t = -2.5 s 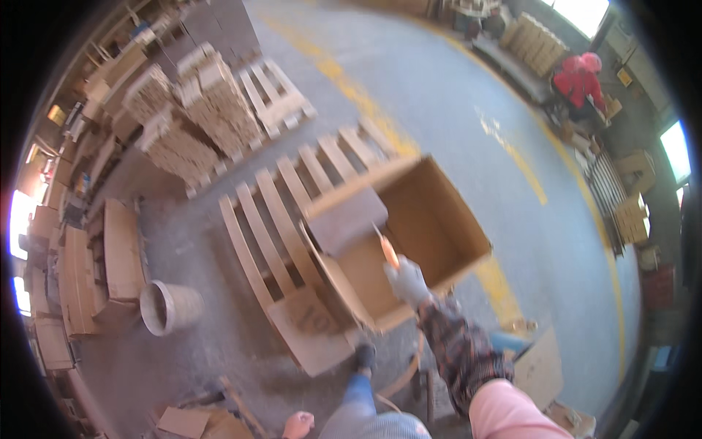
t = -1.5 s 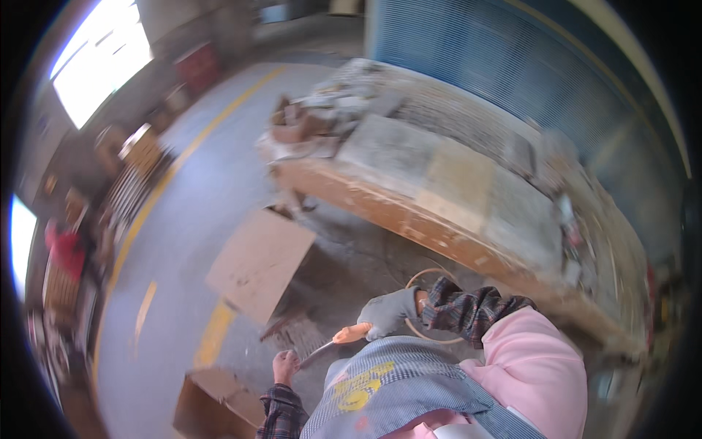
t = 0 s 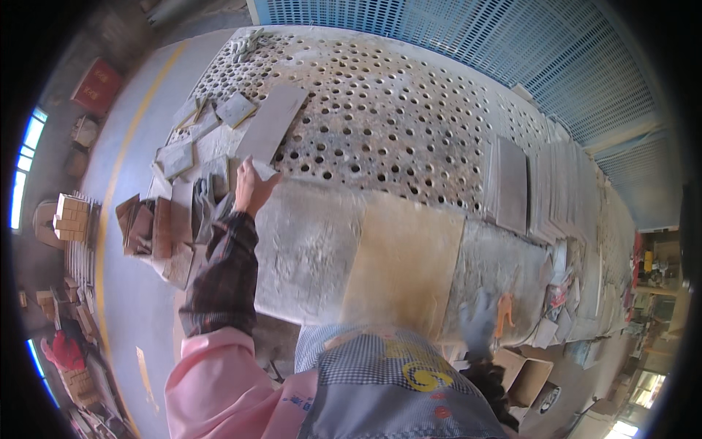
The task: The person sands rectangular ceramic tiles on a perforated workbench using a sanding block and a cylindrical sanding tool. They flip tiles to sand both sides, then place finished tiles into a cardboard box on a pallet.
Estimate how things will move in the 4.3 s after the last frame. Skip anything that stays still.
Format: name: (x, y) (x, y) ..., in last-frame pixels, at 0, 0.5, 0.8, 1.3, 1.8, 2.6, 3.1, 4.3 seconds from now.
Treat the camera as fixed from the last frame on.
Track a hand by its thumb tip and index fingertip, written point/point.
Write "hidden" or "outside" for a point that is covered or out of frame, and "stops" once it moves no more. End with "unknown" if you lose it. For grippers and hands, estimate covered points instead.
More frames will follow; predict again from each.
rectangular mauve-grey tile: (272, 124) (278, 113) (360, 176) (409, 278) (403, 279) (413, 266) stops
left hand: (278, 180)/(250, 159) (278, 153)/(256, 126) (345, 236)/(325, 190) (401, 326)/(385, 297) (399, 340)/(382, 311) (404, 313)/(416, 288) (402, 286)/(423, 263) (393, 294)/(412, 268)
right hand: (463, 308)/(482, 291) (421, 322)/(442, 291) (417, 314)/(439, 285) (450, 293)/(448, 266) (435, 298)/(419, 271) (455, 290)/(453, 272) (450, 292)/(450, 273) (445, 293)/(446, 273)

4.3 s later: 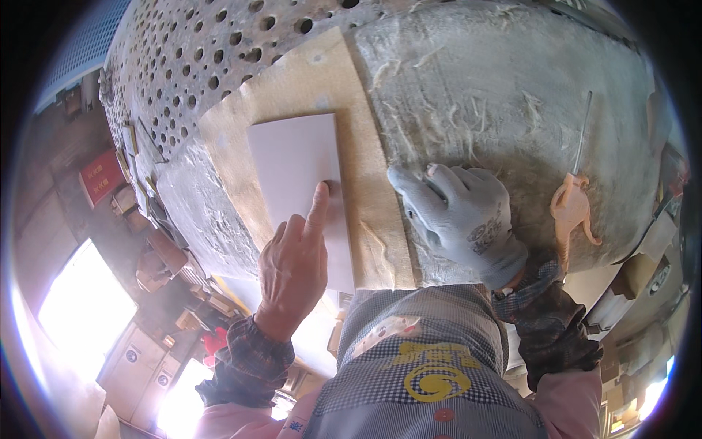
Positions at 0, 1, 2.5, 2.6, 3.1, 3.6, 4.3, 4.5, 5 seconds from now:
rectangular mauve-grey tile: (302, 187) (302, 187) (279, 193) (287, 203) (289, 193) (291, 186) (290, 184) (295, 186) (290, 192)
sandpaper piece with curled edge: hidden hidden (342, 190) (335, 154) (327, 146) (331, 183) (331, 201) (298, 91) (338, 150)
left hand: (314, 238)/(321, 185) (332, 213)/(300, 173) (314, 226)/(274, 197) (315, 227)/(274, 197) (320, 231)/(280, 198) stops
right hand: (419, 202)/(395, 166) (634, 100)/(643, 105) (368, 176)/(331, 159) (364, 175)/(324, 160) (337, 167)/(312, 160) (344, 174)/(334, 163) (352, 172)/(317, 165) (311, 109)/(275, 103) (353, 152)/(326, 148)

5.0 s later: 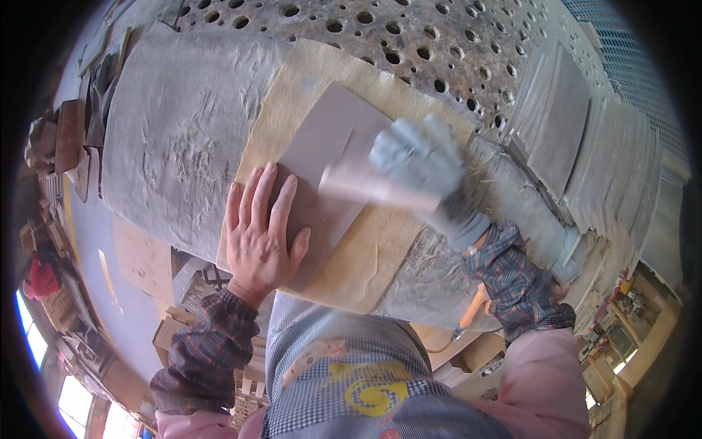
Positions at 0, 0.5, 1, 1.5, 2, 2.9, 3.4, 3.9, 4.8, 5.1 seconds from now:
rectangular mauve-grey tile: (324, 181) (324, 184) (331, 180) (329, 179) (328, 178) (327, 177) (330, 181) (327, 195) stops
sandpaper piece with curled edge: (373, 176) (378, 166) (415, 144) (372, 200) (372, 184) (351, 235) (457, 227) (518, 241) stops
pale pink sandpaper sheet: hidden hidden hidden hidden hidden hidden (67, 137) (67, 137) (68, 132) (52, 115)
left hand: (301, 232)/(292, 176) (282, 227)/(273, 173) (280, 229)/(272, 173) (289, 229)/(277, 174) (283, 231)/(276, 175) (278, 225)/(272, 171) (315, 213)/(297, 157) (271, 225)/(274, 206) (98, 116)/(97, 117) (63, 129)/(64, 127)
right hand: (388, 187)/(374, 170) (374, 184)/(362, 167) (401, 171)/(394, 145) (385, 209)/(371, 191) (372, 207)/(352, 188) (379, 190)/(361, 173) (470, 223)/(474, 196) (513, 281)/(538, 249) (390, 245)/(412, 187) (316, 243)/(332, 161)

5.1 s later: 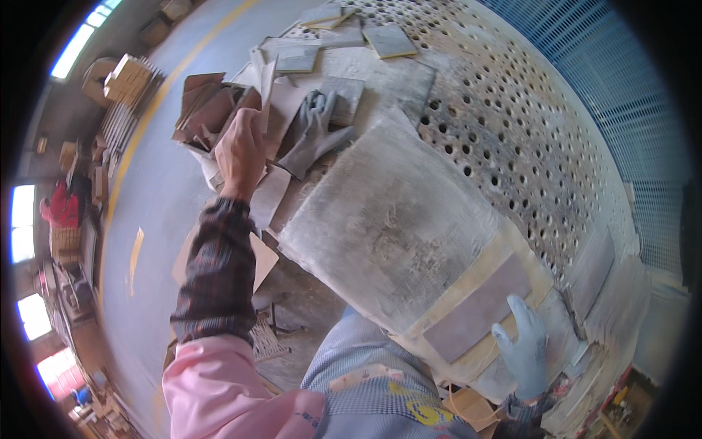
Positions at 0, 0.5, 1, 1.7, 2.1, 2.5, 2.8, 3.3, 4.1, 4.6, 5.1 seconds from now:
rectangular mauve-grey tile: (480, 309) (480, 309) (470, 287) (469, 297) (472, 298) (478, 300) (483, 301) (484, 301) (493, 306) stops
pale pink sandpaper sheet: (265, 97) (502, 330) (479, 337) (493, 325) (499, 325) (491, 349) (491, 343) (495, 329) (568, 247) (570, 233) (570, 233)
brown sandpaper sheets: hidden (246, 128) (246, 128) (246, 128) (246, 128) (246, 128) (246, 128) (246, 128) (246, 128) (246, 128) (277, 122)
left hand: (261, 123)/(260, 121) (452, 325)/(451, 331) (438, 350)/(437, 322) (429, 357)/(429, 322) (427, 357)/(426, 320) unknown
right hand: (493, 333)/(512, 296) (478, 368)/(463, 335) (494, 311)/(487, 300) (492, 316)/(487, 309) (505, 310)/(502, 301) (500, 325)/(490, 316) (501, 316)/(496, 307) (503, 307)/(498, 298) (561, 262)/(574, 244) (523, 266)/(539, 246) (370, 176)/(375, 152)

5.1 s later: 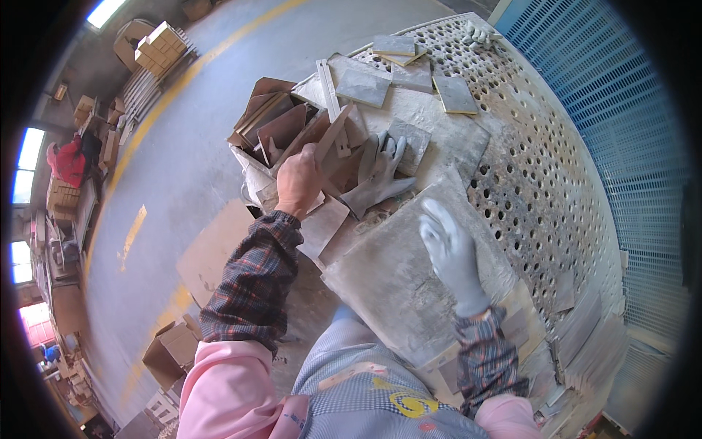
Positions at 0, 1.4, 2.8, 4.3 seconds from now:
pale pink sandpaper sheet: (564, 292) (554, 280) hidden hidden
brown sandpaper sheets: (335, 148) (445, 280) (302, 197) (304, 151)
left hand: (314, 159)/(314, 148) (431, 292)/(432, 278) (291, 230)/(301, 215) (268, 107)/(267, 107)
right hand: (420, 226)/(426, 203) (550, 281)/(561, 283) (425, 289)/(426, 265) (404, 297)/(405, 272)

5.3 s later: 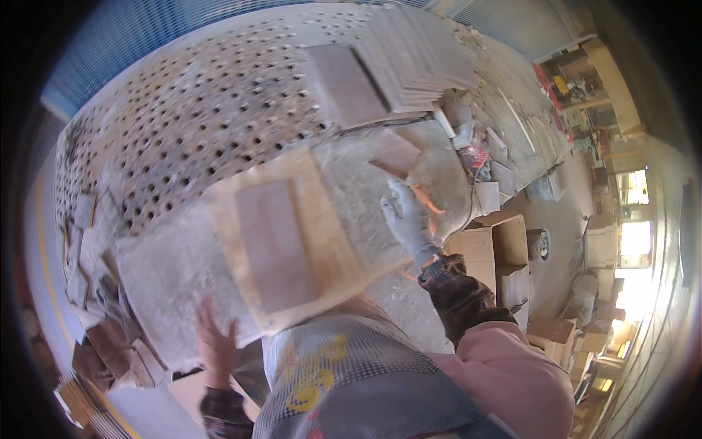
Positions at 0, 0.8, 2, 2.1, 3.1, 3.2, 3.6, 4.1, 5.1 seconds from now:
rectangular mauve-grey tile: (275, 244) (284, 242) (274, 231) (276, 240) (278, 240) (280, 250) (282, 246) (284, 244) (268, 273)
grey and yellow sanding sponge: hidden (460, 105) (262, 272) (275, 294) (296, 274) (270, 212) (268, 194) (335, 297) (258, 285)
left hand: (227, 324)/(202, 298) (329, 313)/(294, 291) (340, 311)/(320, 290) (340, 312)/(321, 290) (329, 310)/(315, 288) (328, 308)/(314, 287) (325, 308)/(313, 288) (264, 204)/(255, 186) (289, 318)/(290, 312)
right hand: (382, 203)/(388, 184) (446, 119)/(454, 118) (259, 251)/(241, 228) (264, 261)/(244, 238) (288, 256)/(273, 230) (282, 241)/(271, 212) (286, 237)/(275, 209) (339, 277)/(327, 286) (264, 272)/(242, 261)

